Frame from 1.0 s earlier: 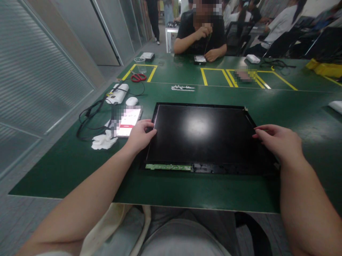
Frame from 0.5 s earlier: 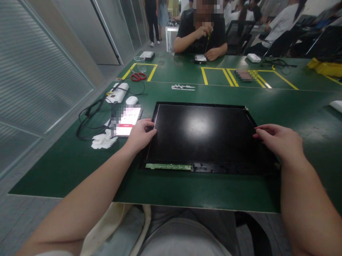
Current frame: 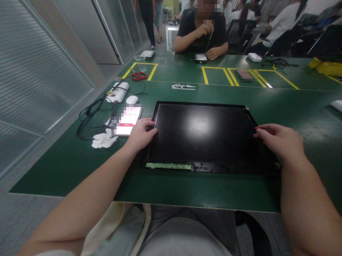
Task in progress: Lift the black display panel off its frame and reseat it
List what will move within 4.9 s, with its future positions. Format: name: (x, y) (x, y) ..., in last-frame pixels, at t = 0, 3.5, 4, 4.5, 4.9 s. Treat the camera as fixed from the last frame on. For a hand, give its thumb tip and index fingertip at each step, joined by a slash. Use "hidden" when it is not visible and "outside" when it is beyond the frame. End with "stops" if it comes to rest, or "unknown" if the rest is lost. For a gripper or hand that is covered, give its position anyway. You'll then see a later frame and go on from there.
left hand: (156, 129)/(157, 126) (157, 160)/(159, 158) (162, 160)/(164, 156) (162, 160)/(165, 157) (160, 135)/(161, 133)

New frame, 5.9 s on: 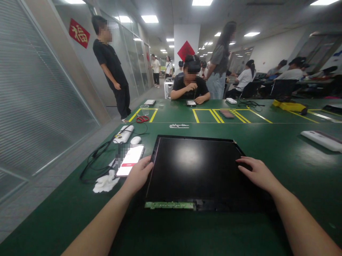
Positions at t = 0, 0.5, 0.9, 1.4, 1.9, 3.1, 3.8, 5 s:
black display panel: (198, 168) (199, 164) (199, 163) (199, 162) (198, 161) (208, 154) (267, 141) (277, 149)
left hand: (155, 162)/(160, 160) (156, 160)/(153, 155) (161, 161)/(157, 154) (163, 160)/(163, 154) (159, 164)/(162, 151) unknown
right hand: (238, 166)/(235, 162) (238, 165)/(235, 162) (238, 165)/(235, 161) (238, 165)/(235, 161) (241, 161)/(241, 156) (271, 160)/(264, 152) (286, 160)/(293, 152) (287, 168)/(294, 164)

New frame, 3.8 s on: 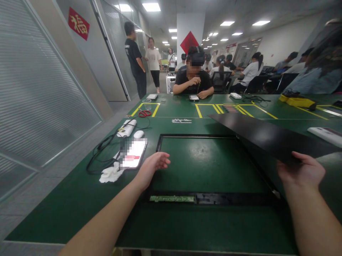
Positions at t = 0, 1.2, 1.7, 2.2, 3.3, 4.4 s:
black display panel: (273, 135) (281, 144) (268, 139) (218, 140) (188, 154) (188, 157)
left hand: (165, 153)/(169, 158) (169, 159)/(171, 160) (169, 159)/(169, 159) (146, 146)/(155, 144) (146, 155)/(146, 149) (147, 155)/(145, 152)
right hand: (290, 155)/(298, 148) (290, 163)/(298, 160) (285, 156)/(289, 149) (274, 153)/(272, 148) (250, 154)/(247, 151) (246, 155)/(246, 153)

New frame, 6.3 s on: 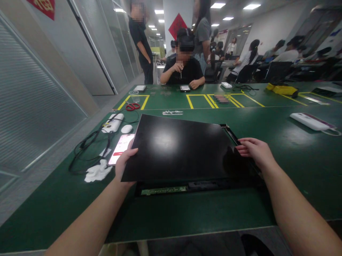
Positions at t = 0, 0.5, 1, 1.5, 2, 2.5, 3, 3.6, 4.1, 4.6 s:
black display panel: (182, 146) (189, 148) stops
left hand: (139, 149)/(140, 135) (150, 150)/(150, 136) (153, 150)/(154, 139) (153, 149)/(151, 141) (154, 149)/(151, 141) (155, 149)/(152, 140) (156, 150)/(152, 140) (156, 150)/(152, 141) (155, 150)/(152, 140) (155, 152)/(156, 142)

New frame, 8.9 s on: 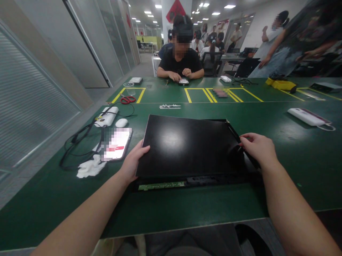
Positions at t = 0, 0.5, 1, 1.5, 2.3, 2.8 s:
left hand: (153, 147)/(153, 137) (154, 146)/(154, 136) (153, 146)/(152, 136) (153, 145)/(150, 137) (153, 150)/(150, 144) (153, 152)/(150, 147)

